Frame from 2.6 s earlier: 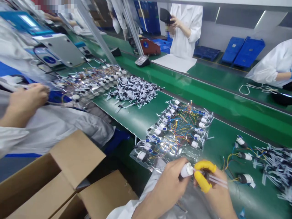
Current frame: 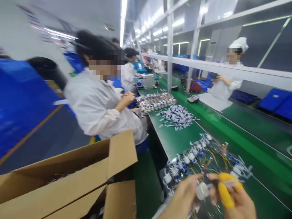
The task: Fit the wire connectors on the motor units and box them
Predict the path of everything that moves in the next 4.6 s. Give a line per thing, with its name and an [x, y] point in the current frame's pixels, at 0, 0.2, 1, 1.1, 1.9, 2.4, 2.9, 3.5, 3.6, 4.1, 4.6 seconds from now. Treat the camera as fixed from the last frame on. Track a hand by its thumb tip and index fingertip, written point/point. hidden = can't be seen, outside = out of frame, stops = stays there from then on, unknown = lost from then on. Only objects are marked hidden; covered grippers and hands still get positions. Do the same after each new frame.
white motor unit with coloured wires: [202, 190] [203, 181] [234, 207] [234, 207] [238, 199] [240, 198] [239, 198] [236, 199] [235, 199] [229, 197] [221, 195]
black tape strip with white backing: [229, 183] [233, 177] hidden hidden hidden hidden hidden hidden hidden hidden hidden
left hand: [205, 187]/[210, 179] [195, 170]/[195, 164] [218, 190]/[213, 181] [218, 191]/[213, 182] [227, 185]/[224, 181] [227, 185]/[224, 182] [229, 187]/[226, 186] [224, 186]/[222, 187] [222, 186]/[222, 188] [217, 184]/[217, 181] [214, 185]/[218, 186]
right hand: [219, 185]/[217, 181] [225, 178]/[220, 174] [224, 189]/[222, 180] [224, 192]/[223, 184] [228, 187]/[226, 183] [228, 188]/[227, 186] [226, 187]/[227, 187] [225, 191]/[224, 192] [226, 192]/[223, 193] [224, 190]/[220, 187] [232, 195]/[221, 190]

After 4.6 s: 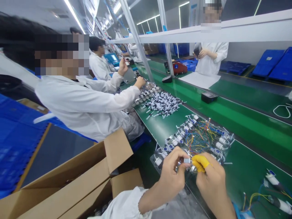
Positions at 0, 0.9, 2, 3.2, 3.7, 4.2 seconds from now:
white motor unit with coloured wires: [195, 167] [201, 163] [210, 187] [204, 173] stops
white motor unit with coloured wires: hidden hidden outside [267, 210] [272, 201] [230, 207]
left hand: [186, 161]/[189, 161] [192, 155]/[199, 158] [189, 152]/[189, 159] unknown
right hand: [203, 165]/[192, 164] [203, 161]/[198, 164] [220, 192]/[219, 183] [248, 193]/[247, 195] outside unknown

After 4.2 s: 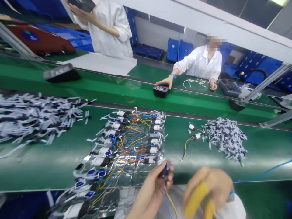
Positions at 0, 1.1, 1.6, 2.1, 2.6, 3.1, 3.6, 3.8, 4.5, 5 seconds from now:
white motor unit with coloured wires: [166, 170] [128, 188] [109, 209] [124, 195] [133, 190] [142, 189] [130, 196] [123, 200] [123, 212] outside
black tape strip with white backing: hidden hidden [135, 189] [138, 185] [146, 177] [153, 171] [159, 165] [155, 163] hidden hidden
left hand: [167, 162]/[169, 162] [153, 174]/[151, 172] [135, 196]/[139, 190] [135, 195]/[144, 182] [131, 196]/[142, 182] [133, 195]/[145, 184] [142, 187]/[140, 175] [134, 193]/[136, 174] [105, 198]/[119, 183] [113, 202]/[116, 190]
right hand: outside [211, 139]/[212, 136] [136, 193]/[133, 196] [138, 187]/[134, 191] [149, 181]/[141, 191] [155, 184]/[147, 190] [152, 174]/[156, 161] [151, 168]/[152, 157] [136, 178]/[138, 178] [132, 188]/[126, 188]

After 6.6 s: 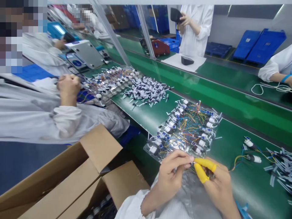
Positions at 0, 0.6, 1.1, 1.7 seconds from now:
white motor unit with coloured wires: [205, 172] [207, 178] [198, 177] [204, 180]
left hand: [187, 163]/[197, 161] [195, 171]/[197, 168] [180, 175]/[195, 172] [191, 170]/[193, 172]
right hand: [198, 167]/[194, 169] [206, 178]/[198, 176] unknown

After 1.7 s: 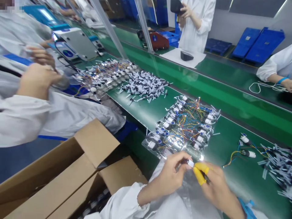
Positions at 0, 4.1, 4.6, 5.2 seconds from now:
white motor unit with coloured wires: [202, 173] [200, 150] stops
white motor unit with coloured wires: [250, 155] [257, 151] [255, 153] [236, 163]
right hand: [199, 174]/[193, 174] [232, 164]/[223, 156] [230, 155]/[225, 156] [255, 216]/[233, 190]

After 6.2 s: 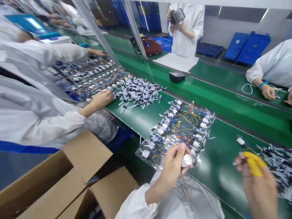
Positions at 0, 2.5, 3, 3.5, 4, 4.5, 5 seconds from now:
white motor unit with coloured wires: [186, 161] hidden [185, 166] [201, 160] [206, 186] [202, 189] [201, 189]
black tape strip with white backing: [240, 162] hidden [206, 161] [209, 157] hidden hidden hidden
left hand: [187, 143]/[190, 156] [196, 163]/[193, 165] [183, 155]/[183, 164] [175, 161]/[181, 166] [180, 165]/[184, 168] [185, 176]/[186, 172] [184, 178]/[182, 177]

